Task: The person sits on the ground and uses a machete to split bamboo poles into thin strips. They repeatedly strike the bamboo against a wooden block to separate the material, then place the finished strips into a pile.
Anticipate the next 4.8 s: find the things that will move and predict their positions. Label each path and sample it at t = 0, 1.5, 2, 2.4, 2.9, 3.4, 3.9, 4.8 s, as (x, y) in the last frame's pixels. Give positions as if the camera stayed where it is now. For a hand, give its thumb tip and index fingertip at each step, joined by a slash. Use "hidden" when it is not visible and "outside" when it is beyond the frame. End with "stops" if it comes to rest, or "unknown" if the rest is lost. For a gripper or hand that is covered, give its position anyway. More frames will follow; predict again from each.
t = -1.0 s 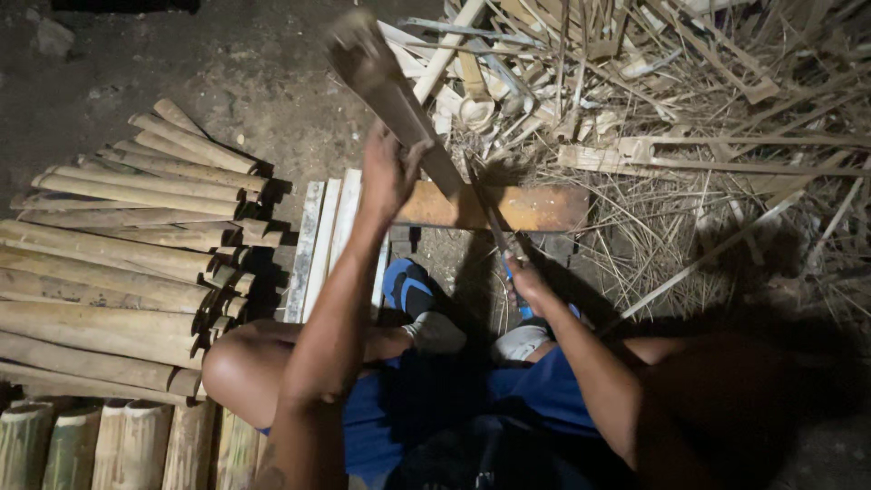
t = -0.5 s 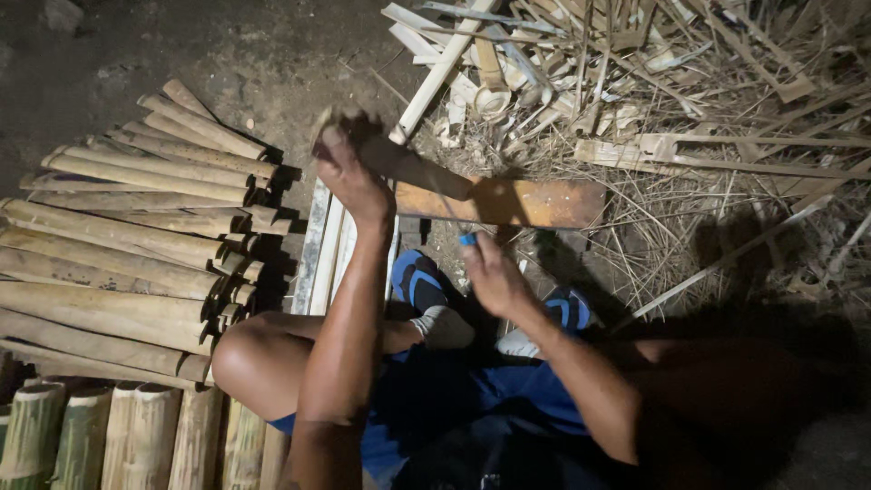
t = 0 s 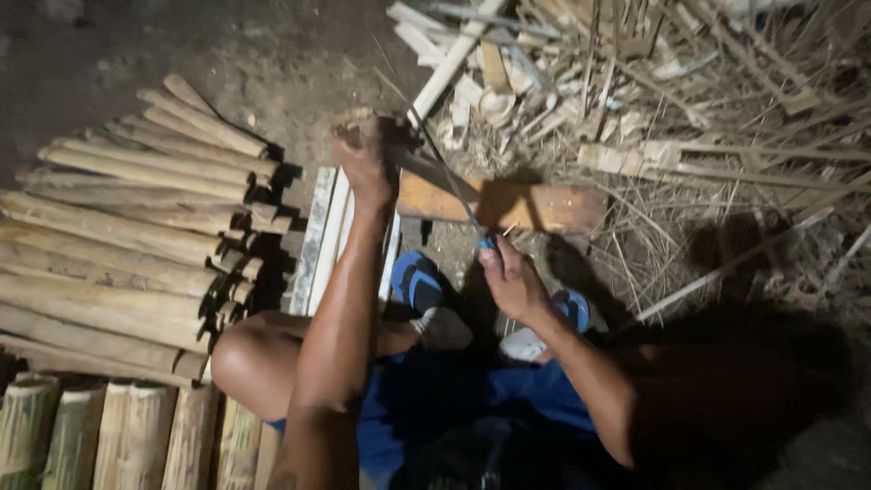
machete with blue handle: (455, 188) (489, 212) (367, 260) (348, 248) (379, 241) (444, 171) (575, 156) (598, 169)
wide tan split bamboo piece: (406, 157) (362, 165) (173, 258) (138, 263) (138, 263) hidden hidden hidden
narrow pale bamboo slat: hidden hidden hidden hidden (357, 261) (342, 151) (509, 184) (565, 221)
left hand: (370, 122)/(390, 123) (395, 166)/(354, 155) (254, 273)/(215, 297) (195, 291)/(165, 300) (356, 277)/(355, 275) (370, 189)/(349, 177) (532, 212)/(519, 144) (572, 251)/(568, 181)
right hand: (492, 254)/(495, 256) (502, 251)/(507, 270) (408, 288)/(418, 303) (388, 276)/(400, 290) (416, 278)/(426, 293) (461, 246)/(461, 245) (585, 270)/(597, 222) (607, 295)/(617, 267)

